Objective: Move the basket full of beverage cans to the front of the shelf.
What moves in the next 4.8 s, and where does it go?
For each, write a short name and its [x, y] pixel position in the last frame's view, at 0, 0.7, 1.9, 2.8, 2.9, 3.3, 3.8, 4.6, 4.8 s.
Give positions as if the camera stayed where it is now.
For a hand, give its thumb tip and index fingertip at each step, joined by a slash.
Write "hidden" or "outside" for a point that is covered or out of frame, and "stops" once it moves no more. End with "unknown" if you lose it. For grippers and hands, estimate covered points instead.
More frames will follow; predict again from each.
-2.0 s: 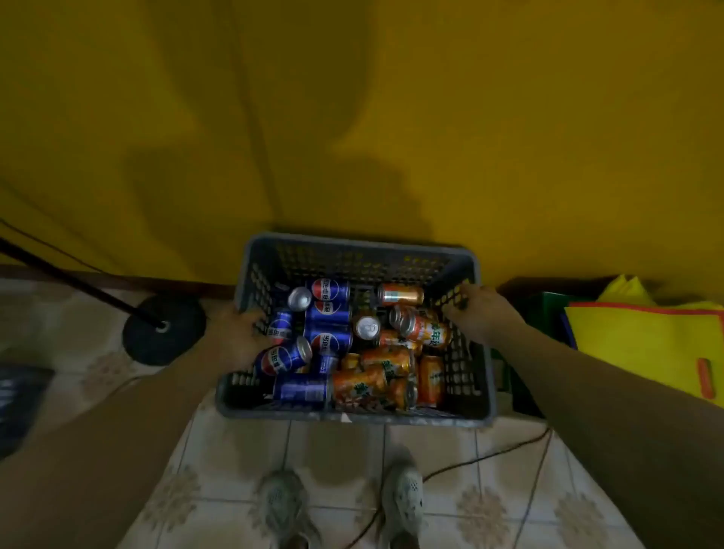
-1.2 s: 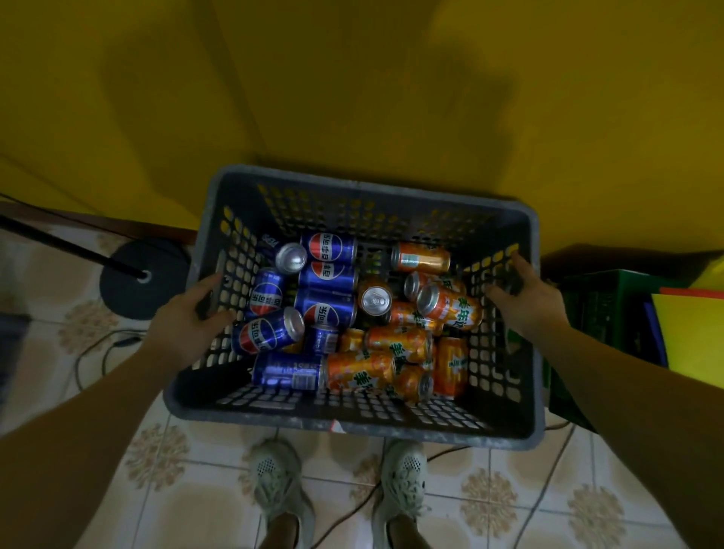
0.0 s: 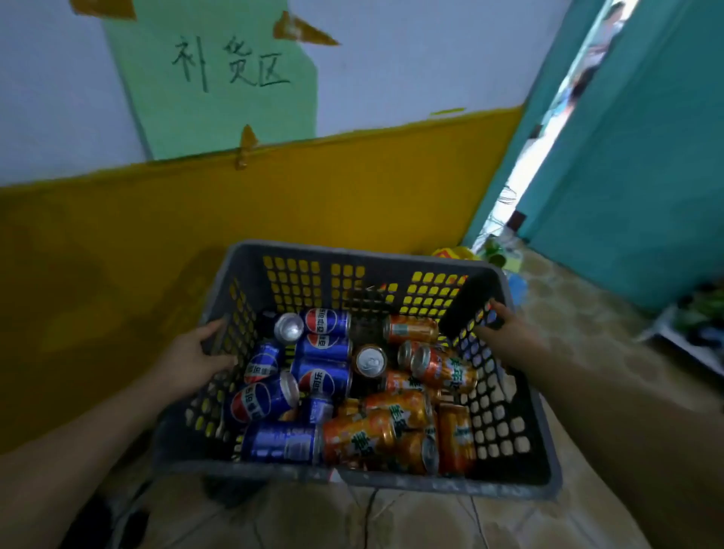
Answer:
dark gray plastic basket: [362, 371] outside outside outside outside outside outside outside outside
left hand: [238, 359]/[225, 319] [573, 384]/[573, 341] outside outside outside outside outside outside outside
right hand: [473, 325]/[491, 300] outside outside outside outside outside outside outside outside

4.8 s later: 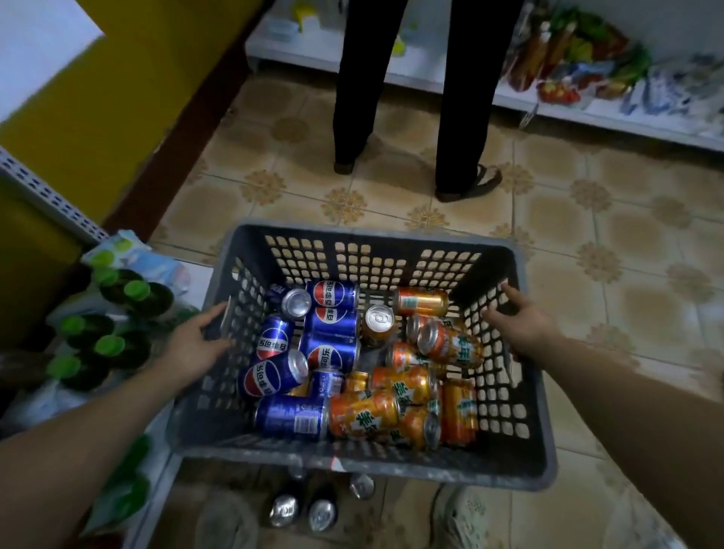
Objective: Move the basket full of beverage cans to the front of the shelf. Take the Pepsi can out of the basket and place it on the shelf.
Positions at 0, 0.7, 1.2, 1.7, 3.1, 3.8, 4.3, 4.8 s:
dark gray plastic basket: [366, 353] [337, 342] [316, 346] stops
blue Pepsi can: [274, 374] [274, 374] [280, 370] [285, 360] hidden hidden hidden hidden
left hand: [234, 341]/[223, 302] [251, 346]/[242, 314] [282, 382]/[281, 359] [269, 374]/[264, 359] unknown
right hand: [483, 307]/[507, 282] [438, 323]/[455, 301] [338, 343]/[350, 315] [290, 374]/[300, 342] unknown

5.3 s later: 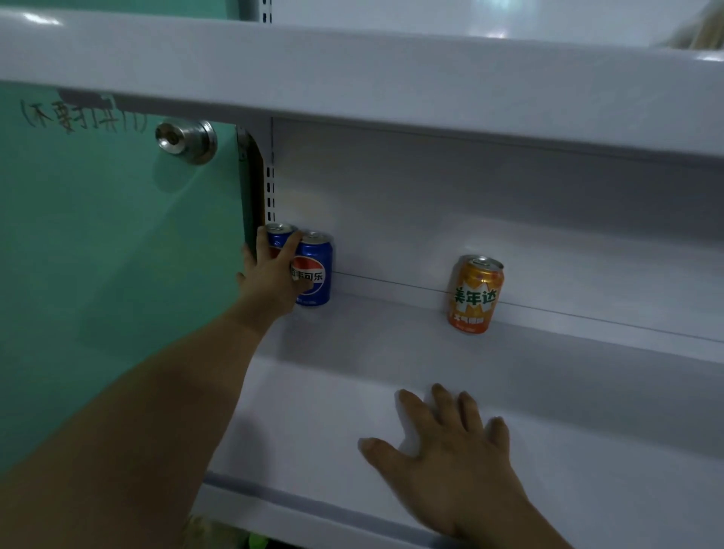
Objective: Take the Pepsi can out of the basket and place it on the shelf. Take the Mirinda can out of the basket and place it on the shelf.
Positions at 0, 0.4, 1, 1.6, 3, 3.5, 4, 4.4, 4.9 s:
orange Mirinda can: hidden hidden hidden hidden outside hidden hidden outside [573, 400]
left hand: [306, 281]/[296, 228] [311, 279]/[298, 229] [447, 410]/[423, 334] unknown
right hand: [369, 435]/[405, 382] [369, 435]/[405, 380] [515, 452]/[548, 407] unknown

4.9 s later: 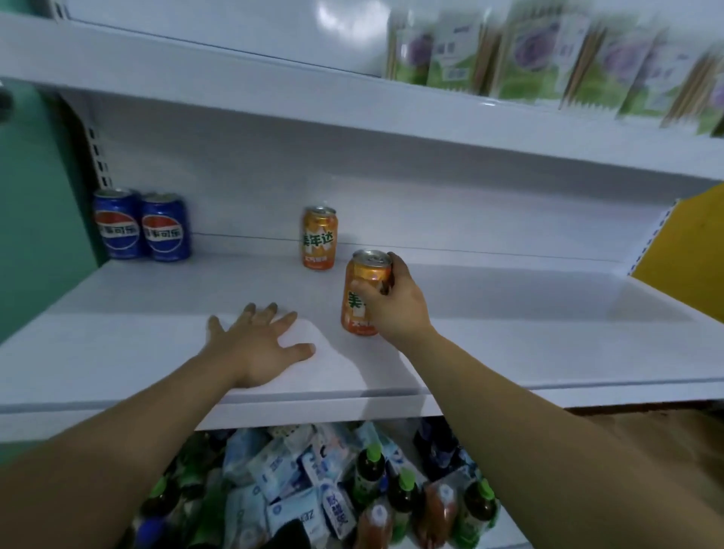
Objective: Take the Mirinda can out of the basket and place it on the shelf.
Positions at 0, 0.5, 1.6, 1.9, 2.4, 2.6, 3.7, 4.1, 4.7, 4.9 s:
orange Mirinda can: [366, 293] [356, 252] [355, 240] stops
left hand: [314, 342]/[295, 306] [310, 339]/[296, 304] [312, 339]/[297, 305] [432, 361]/[413, 313] outside outside outside outside outside outside
right hand: [357, 277]/[375, 255] [345, 241]/[358, 226] [366, 251]/[399, 230] [522, 307]/[553, 274] outside outside outside outside outside outside

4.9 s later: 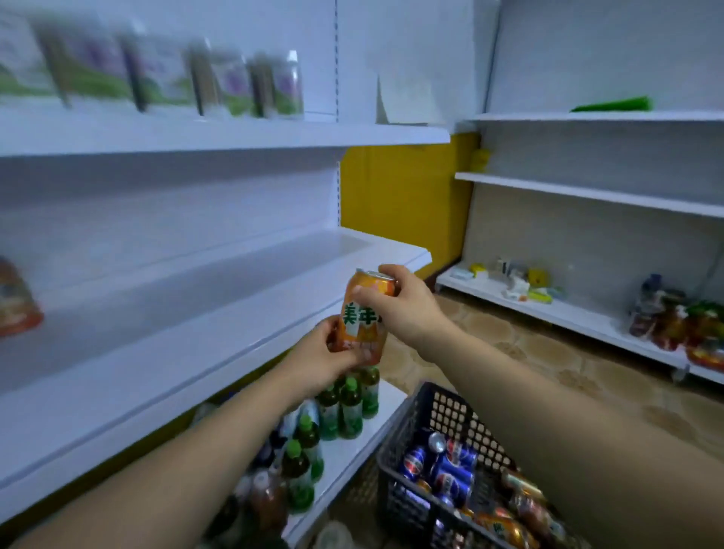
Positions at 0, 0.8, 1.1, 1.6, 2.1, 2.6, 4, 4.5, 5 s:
orange Mirinda can: [365, 316] outside outside [30, 301] [45, 285] [38, 278] hidden hidden hidden
left hand: [372, 356]/[358, 326] outside outside outside outside outside [515, 486]/[503, 445] [499, 505]/[493, 499] [486, 525]/[482, 515]
right hand: [354, 285]/[376, 264] outside/[40, 312] [13, 340]/[56, 293] [42, 295]/[61, 272] [53, 285]/[89, 250] [49, 288]/[96, 254] [562, 419]/[580, 393] [536, 487]/[541, 485] [505, 536]/[515, 521]

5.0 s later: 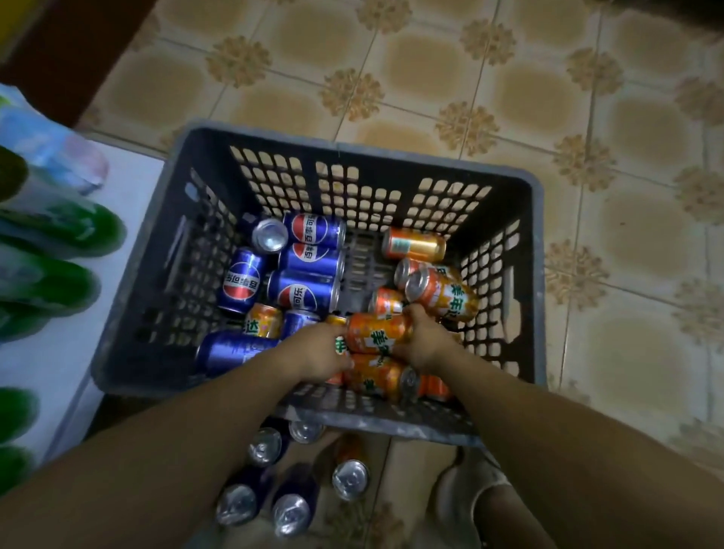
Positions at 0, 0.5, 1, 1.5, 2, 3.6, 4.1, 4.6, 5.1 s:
orange Mirinda can: [377, 333] [350, 297] hidden hidden hidden hidden hidden hidden hidden
left hand: [357, 360]/[353, 333] [347, 387]/[324, 296] unknown
right hand: [388, 348]/[402, 310] [340, 296]/[380, 225] unknown

